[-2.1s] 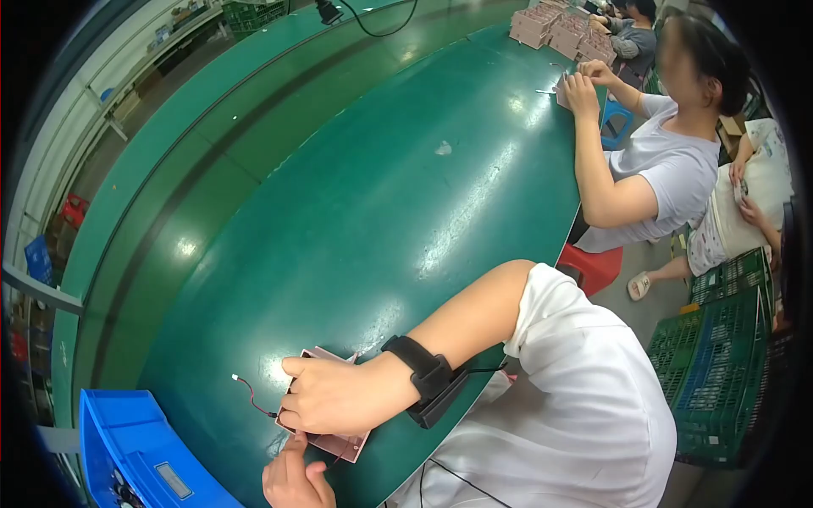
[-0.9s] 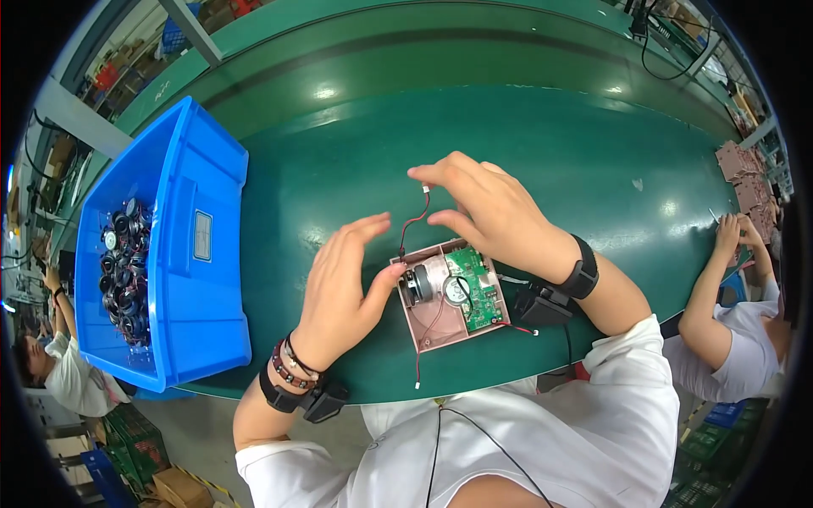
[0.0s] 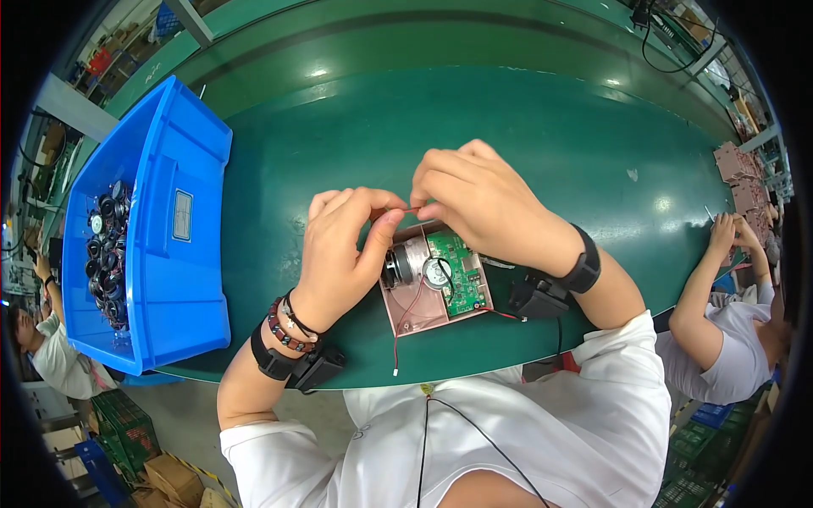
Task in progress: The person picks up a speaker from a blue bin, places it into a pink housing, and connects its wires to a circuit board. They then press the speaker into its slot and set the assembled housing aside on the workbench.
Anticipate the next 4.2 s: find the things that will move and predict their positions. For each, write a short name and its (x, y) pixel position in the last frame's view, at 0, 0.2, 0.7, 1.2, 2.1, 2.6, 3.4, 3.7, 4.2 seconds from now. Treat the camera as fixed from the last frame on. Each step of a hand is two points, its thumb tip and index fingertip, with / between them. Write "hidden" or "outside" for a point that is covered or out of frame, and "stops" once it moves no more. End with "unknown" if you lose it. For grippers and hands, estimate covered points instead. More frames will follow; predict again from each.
left hand: (394, 213)/(392, 213) (396, 219)/(398, 220) (396, 222)/(396, 226) (409, 238)/(401, 228) (408, 266)/(395, 232) (407, 265)/(394, 232) (406, 253)/(394, 224) (409, 258)/(399, 226) (351, 239)/(348, 211)
right hand: (422, 210)/(427, 200) (424, 220)/(427, 228) (428, 207)/(425, 193) (429, 226)/(431, 219) (443, 243)/(446, 236) (443, 240)/(446, 240) (443, 230)/(454, 226) (437, 235)/(445, 232) (447, 322)/(453, 314)

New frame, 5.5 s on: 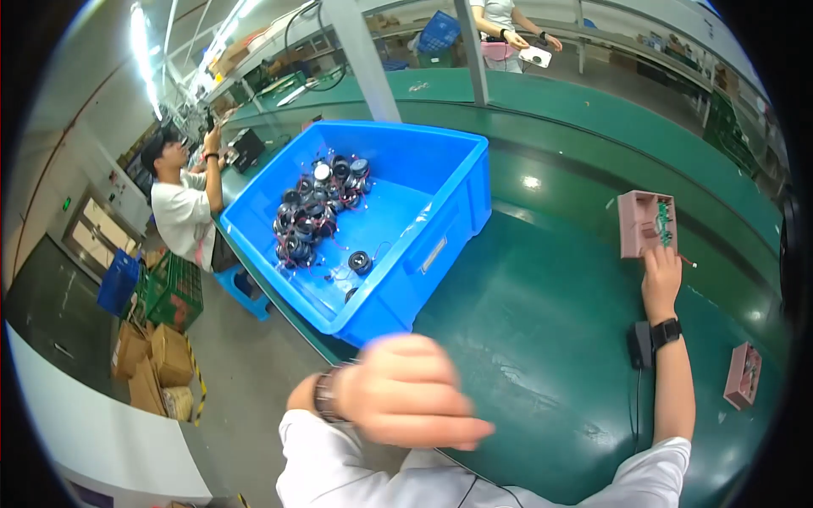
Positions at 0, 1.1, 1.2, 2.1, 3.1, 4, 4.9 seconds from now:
pink housing with circuit board: (648, 225) (743, 384) stops
round black speaker with wires: (360, 263) (351, 127) (365, 148) (538, 453) (537, 455) hidden hidden
white cover plate with black disc: (535, 56) (535, 56) (535, 56) (525, 193) (490, 181) (543, 237) (621, 236)
left hand: (470, 446)/(483, 420) (353, 135)/(370, 101) (376, 126)/(389, 77) (508, 200)/(512, 191) (496, 201)/(494, 195) (547, 228)/(550, 199) (627, 206)/(633, 193)
right hand: (649, 258)/(647, 249) (567, 412)/(561, 402) (568, 417)/(563, 405) (523, 462)/(543, 430) (522, 468)/(541, 437) (508, 435)/(512, 416) (512, 440)/(522, 421)

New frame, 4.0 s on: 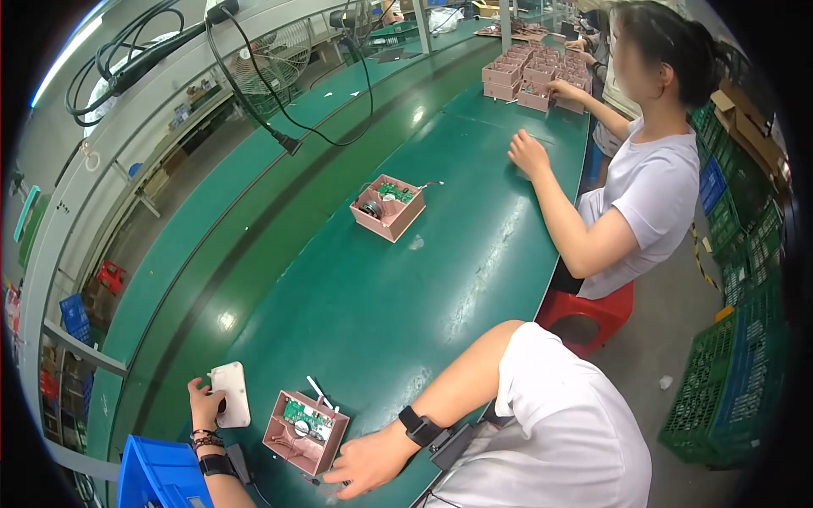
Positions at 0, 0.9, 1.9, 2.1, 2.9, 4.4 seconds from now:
white cover plate with black disc: (229, 394) (217, 348) (307, 335) (328, 312) (353, 290) (271, 301)
left hand: (219, 391)/(198, 377) (185, 348)/(182, 331) (278, 350)/(267, 331) (297, 329)/(283, 309) (355, 312)/(352, 291) (279, 327)/(268, 306)
right hand: (366, 490)/(341, 491) (370, 488)/(347, 483) (370, 494)/(347, 487) (373, 490)/(349, 484) (389, 481)/(373, 482) outside/(356, 501)

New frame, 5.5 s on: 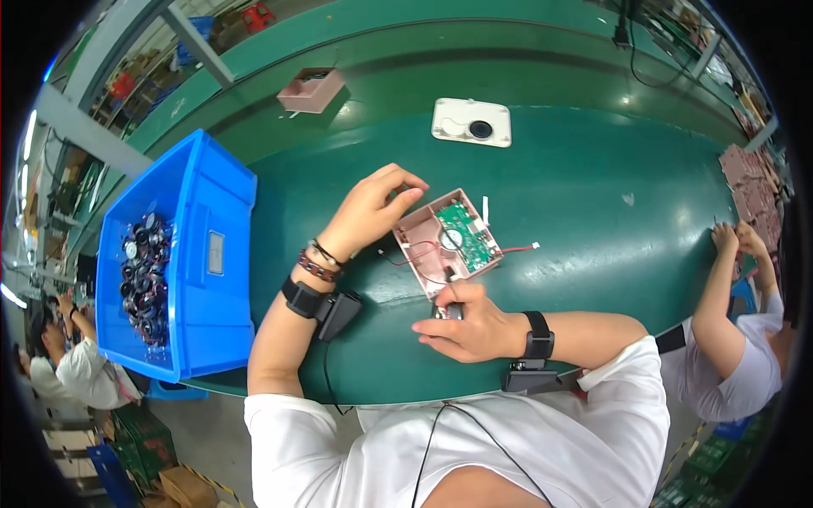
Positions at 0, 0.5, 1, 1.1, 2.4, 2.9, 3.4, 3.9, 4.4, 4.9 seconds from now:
pink housing with circuit board: (311, 90) (311, 90) (311, 90) (311, 90) (385, 72) (408, 112) (421, 123) (384, 130) (391, 147) (394, 145)
round black speaker with wires: (448, 312) (546, 168) hidden hidden (499, 168) (499, 170) (505, 174) hidden hidden hidden
white cover plate with black disc: (471, 122) (471, 122) (462, 117) (464, 114) (472, 125) (470, 122) (472, 124) (507, 128) (528, 124) (527, 123)
left hand: (415, 194)/(417, 189) (426, 219)/(432, 215) (415, 193)/(424, 173) (412, 160)/(418, 137) (365, 100)/(367, 87) (389, 147)/(395, 135) (404, 156)/(412, 143) (424, 159)/(434, 149) (436, 168)/(439, 160) (435, 168)/(437, 159)
right hand: (422, 341)/(413, 334) (520, 172)/(531, 146) (483, 159)/(495, 137) (483, 156)/(495, 133) (483, 167)/(495, 151) (485, 171)/(496, 155) (495, 173)/(496, 146) (534, 165)/(538, 143) (553, 155)/(561, 143) (551, 154)/(561, 143)

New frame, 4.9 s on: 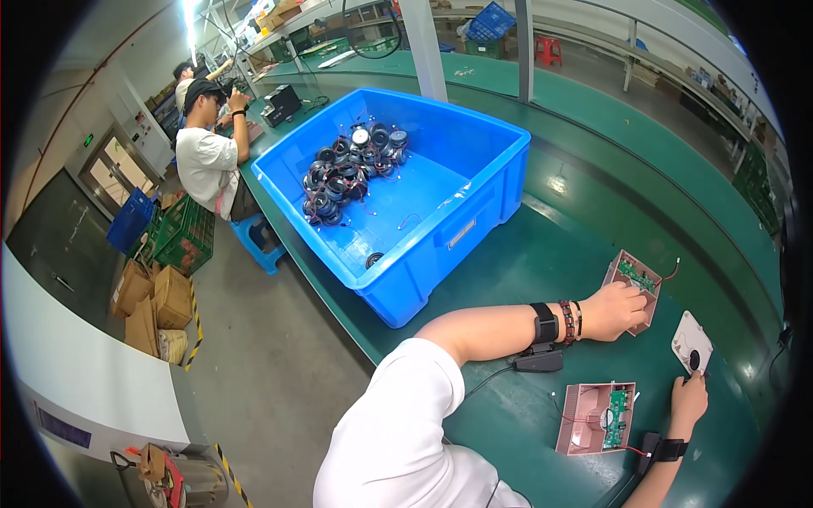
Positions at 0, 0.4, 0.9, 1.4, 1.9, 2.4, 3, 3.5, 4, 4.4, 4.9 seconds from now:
pink housing with circuit board: (597, 418) (597, 418) (597, 418) (597, 418) (597, 418) (597, 418) (597, 418) (597, 418) (599, 418) (568, 421) (574, 422)
round black speaker with wires: hidden hidden hidden hidden hidden hidden hidden hidden (698, 429) (630, 428) (581, 403)
white cover plate with black disc: (691, 344) (696, 356) (690, 348) (684, 345) (684, 343) (683, 343) (680, 335) (693, 295) (706, 342) stops
left hand: (628, 325)/(635, 321) (629, 332)/(637, 329) (621, 316)/(635, 315) (615, 313)/(627, 308) (612, 310)/(623, 305) (612, 310)/(622, 304) (609, 312)/(622, 306) (606, 306)/(618, 301) (560, 412)/(566, 397) (530, 408)/(535, 392) (559, 412)/(588, 374)
right hand: (684, 380)/(695, 378) (681, 390)/(694, 382) (672, 380)/(674, 376) (665, 372)/(673, 367) (665, 371)/(674, 365) (667, 370)/(675, 364) (665, 367)/(673, 355) (695, 322)/(708, 307) (698, 420)/(720, 398) (596, 444)/(652, 390) (550, 433)/(607, 346)

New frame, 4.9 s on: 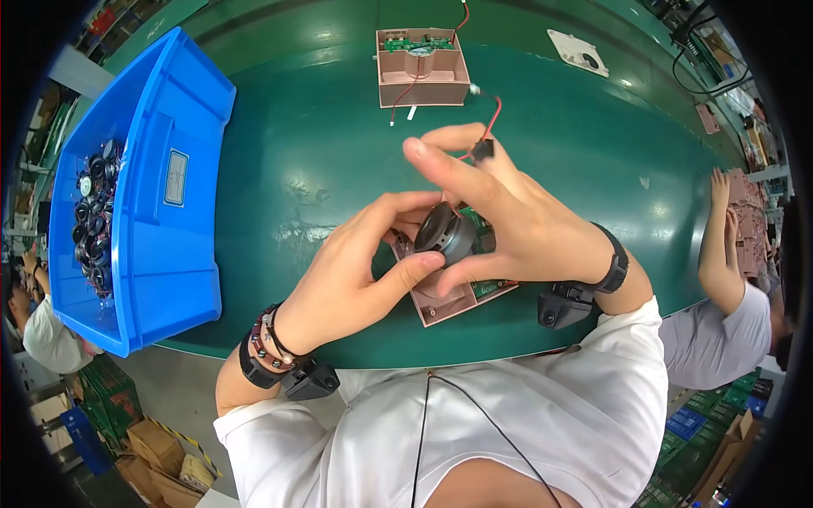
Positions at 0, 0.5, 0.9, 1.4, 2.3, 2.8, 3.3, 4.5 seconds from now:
pink housing with circuit board: (455, 269) (444, 265) (441, 267) (437, 257) (440, 255) (441, 252) (438, 254) (448, 252)
round black speaker with wires: (446, 236) (419, 223) (427, 258) (427, 242) (421, 241) (424, 241) (421, 242) (416, 237)
left hand: (430, 263)/(429, 193) (418, 259)/(386, 180) (424, 341)/(420, 296) (400, 326)/(415, 315) (399, 320)/(410, 313) (420, 325)/(409, 257) (418, 317)/(411, 250) (419, 189)/(412, 183)
right hand: (442, 295)/(401, 151) (431, 268)/(410, 189) (447, 283)/(437, 239) (447, 270)/(441, 227) (440, 270)/(434, 230) (437, 272)/(440, 241) (439, 272)/(435, 236) (444, 179)/(438, 158)

